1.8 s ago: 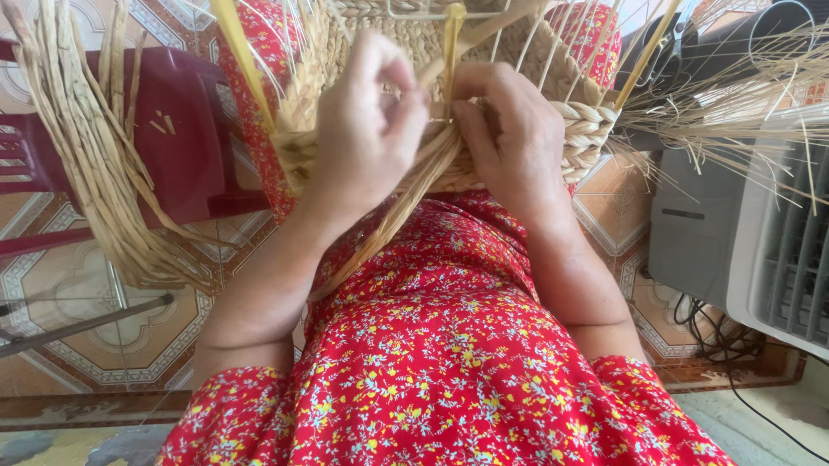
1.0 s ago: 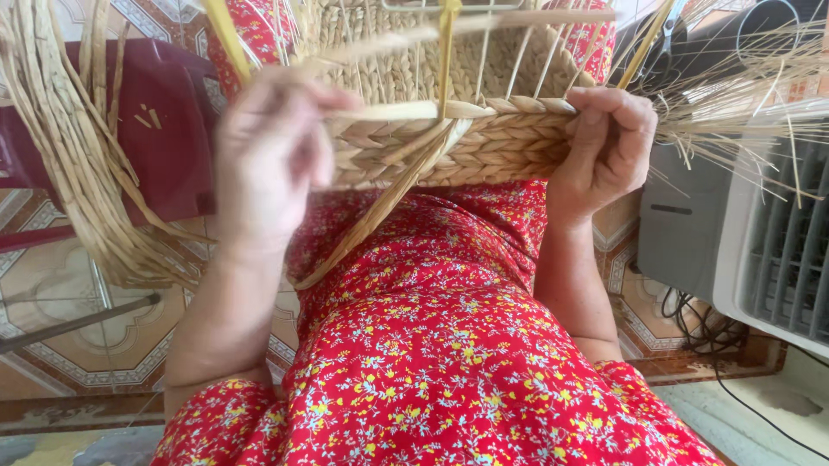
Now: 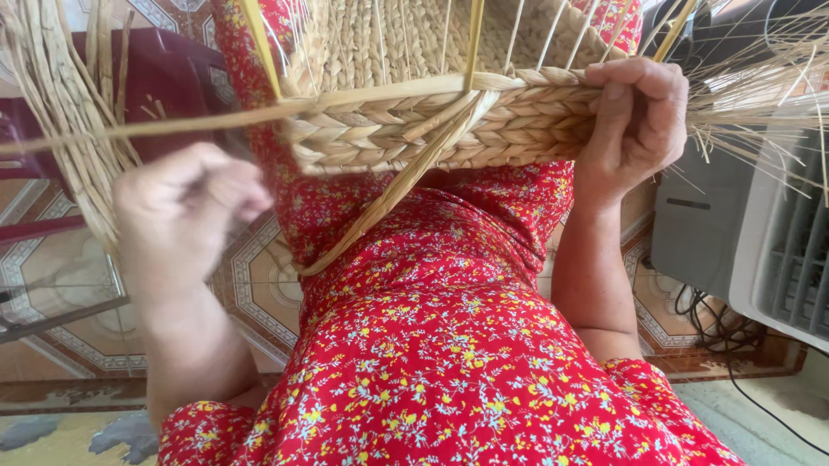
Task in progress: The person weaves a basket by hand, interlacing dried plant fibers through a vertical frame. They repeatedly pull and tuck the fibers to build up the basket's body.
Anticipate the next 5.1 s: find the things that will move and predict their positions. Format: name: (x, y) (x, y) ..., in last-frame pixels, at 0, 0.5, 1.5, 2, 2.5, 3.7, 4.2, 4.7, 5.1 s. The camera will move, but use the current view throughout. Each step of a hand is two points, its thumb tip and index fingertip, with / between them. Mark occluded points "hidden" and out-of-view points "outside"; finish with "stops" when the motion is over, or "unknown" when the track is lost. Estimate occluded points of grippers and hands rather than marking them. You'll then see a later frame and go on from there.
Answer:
woven basket with wire frame: (447, 78) (463, 80) (463, 72) (466, 69) stops
left hand: (251, 151)/(267, 174) (426, 95)/(424, 99) (451, 86)/(450, 81) (415, 158)/(410, 144) (399, 125)/(385, 110) (399, 103)/(393, 79) (378, 139)/(394, 94) (403, 99)/(390, 111) (407, 76)/(420, 92)
right hand: (624, 74)/(617, 70) (505, 87)/(506, 57) (484, 80)/(498, 69) (459, 86)/(454, 87) (456, 77)/(465, 77) (444, 92)/(443, 90) (461, 73)/(454, 57) (426, 82)/(430, 75) (427, 65)/(425, 60)

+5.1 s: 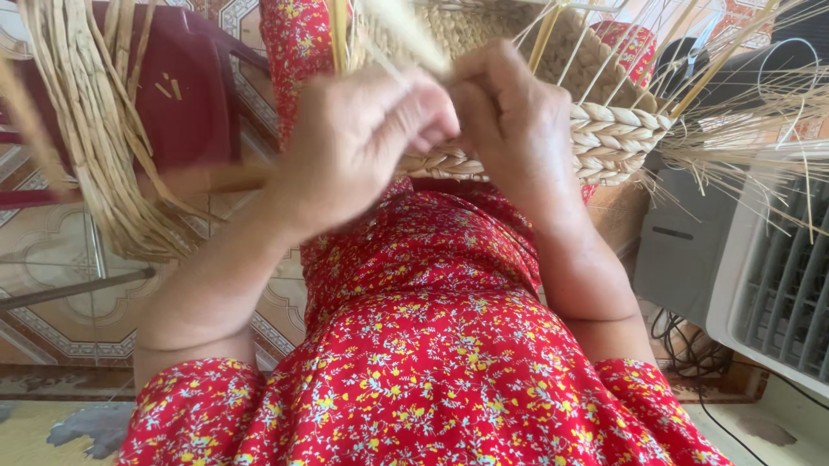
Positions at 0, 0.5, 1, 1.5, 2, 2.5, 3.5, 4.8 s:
left hand: (450, 86)/(459, 103) (366, 110)/(352, 98) (346, 124)/(344, 109) (422, 89)/(419, 82) (340, 110)/(326, 85) (319, 126)/(316, 107) (340, 115)/(316, 95) (332, 35)/(356, 10)
right hand: (461, 76)/(460, 72) (447, 78)/(460, 74) (418, 107)/(423, 76) (444, 75)/(449, 61) (414, 76)/(424, 72) (380, 119)/(382, 79) (384, 85)/(390, 71) (363, 55)/(370, 45)

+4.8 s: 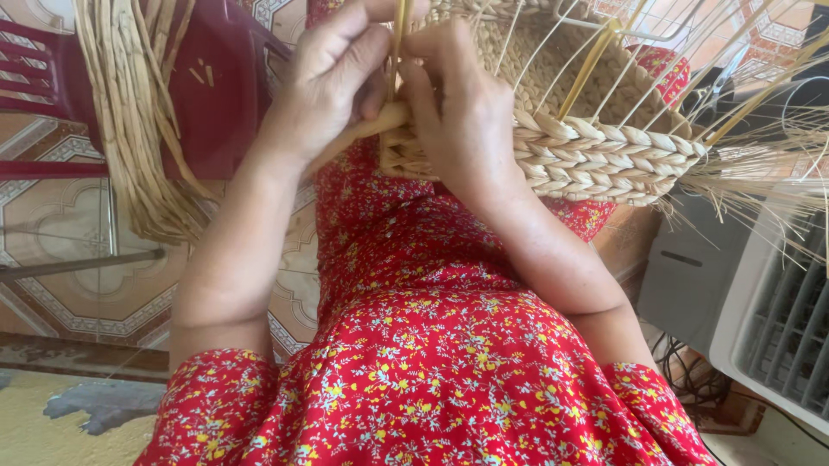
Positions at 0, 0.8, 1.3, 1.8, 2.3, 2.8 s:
woven basket with wire frame: (538, 97) (520, 88) (526, 86) (537, 74) (553, 72) (553, 72)
dried plant fiber strand: hidden hidden hidden hidden (364, 138) (198, 103)
left hand: (382, 31)/(408, 9) (90, 20)/(82, 15) (75, 74)/(70, 69) outside/(42, 4) (380, 178)/(393, 95) (409, 106)/(410, 60)
right hand: (410, 53)/(419, 44) (610, 114)/(597, 109) (612, 147)/(599, 152) (564, 133)/(570, 108) (465, 135)/(483, 121) (444, 112)/(447, 95)

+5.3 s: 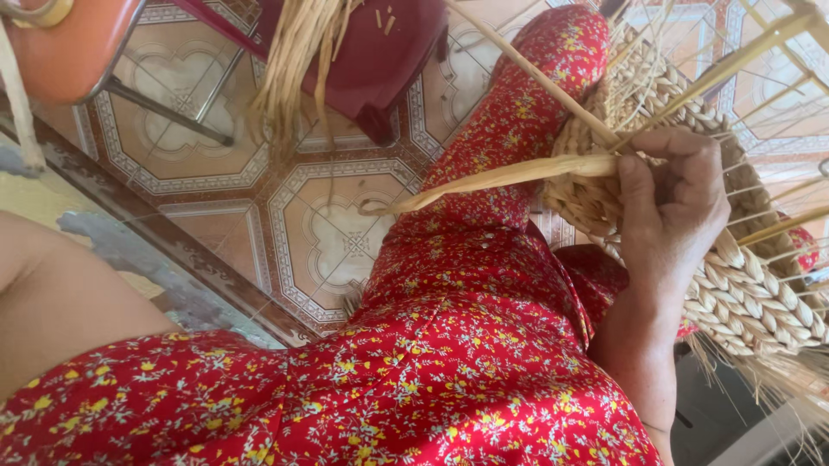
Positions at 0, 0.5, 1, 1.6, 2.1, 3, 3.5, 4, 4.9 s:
woven basket with wire frame: (700, 194) (694, 182) (704, 186) (731, 189) (773, 197) (823, 229) (804, 233) (800, 236) (792, 233)
dried plant fiber strand: hidden hidden hidden outside (292, 4) (625, 89) (497, 91) (485, 97) (461, 63)
right hand: (632, 157)/(645, 151) (634, 154)/(637, 154) (636, 150)/(640, 147) (634, 165)/(645, 158) (579, 213)/(592, 151) (692, 161)/(719, 150) (681, 158)/(706, 154) (681, 156)/(709, 153) (670, 168)/(698, 154)

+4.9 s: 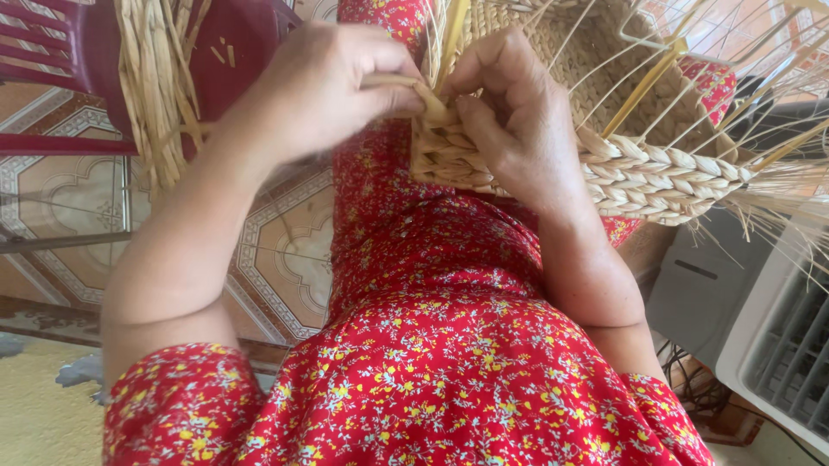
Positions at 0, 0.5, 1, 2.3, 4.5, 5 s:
woven basket with wire frame: (576, 106) (646, 103) (504, 45) (484, 78) (499, 80) (477, 77)
dried plant fiber strand: (207, 129) (384, 107) (551, 235) (518, 207) hidden hidden
left hand: (421, 106)/(416, 93) (389, 13)/(405, 18) outside (297, 93)/(272, 47) (602, 95)/(605, 80) (634, 70)/(649, 59)
right hand: (462, 99)/(465, 77) (528, 65)/(543, 67) outside (653, 107)/(669, 97) (641, 110)/(655, 89) (645, 91)/(656, 81)

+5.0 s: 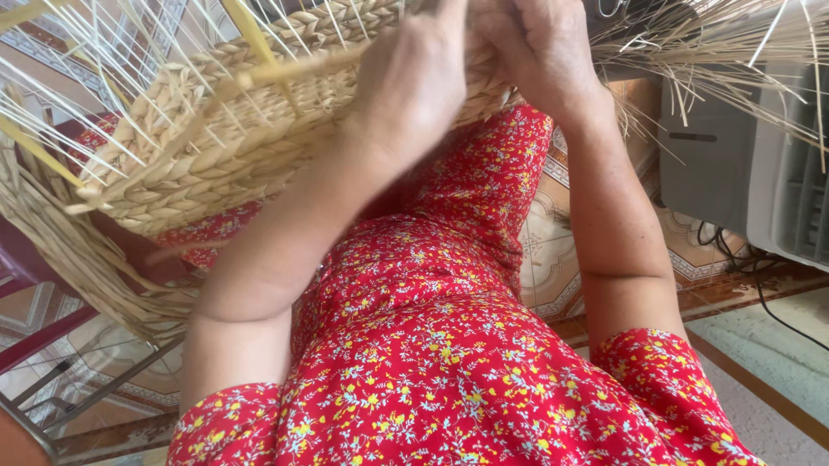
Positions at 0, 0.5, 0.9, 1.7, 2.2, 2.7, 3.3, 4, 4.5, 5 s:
right hand: (491, 22)/(494, 7) (496, 24)/(487, 24) (478, 46)/(471, 16) (477, 26)/(474, 22) (454, 54)/(451, 37) (461, 43)/(460, 28) (467, 25)/(460, 27) (453, 23)/(454, 29) (460, 18)/(460, 28) (434, 53)/(438, 41)

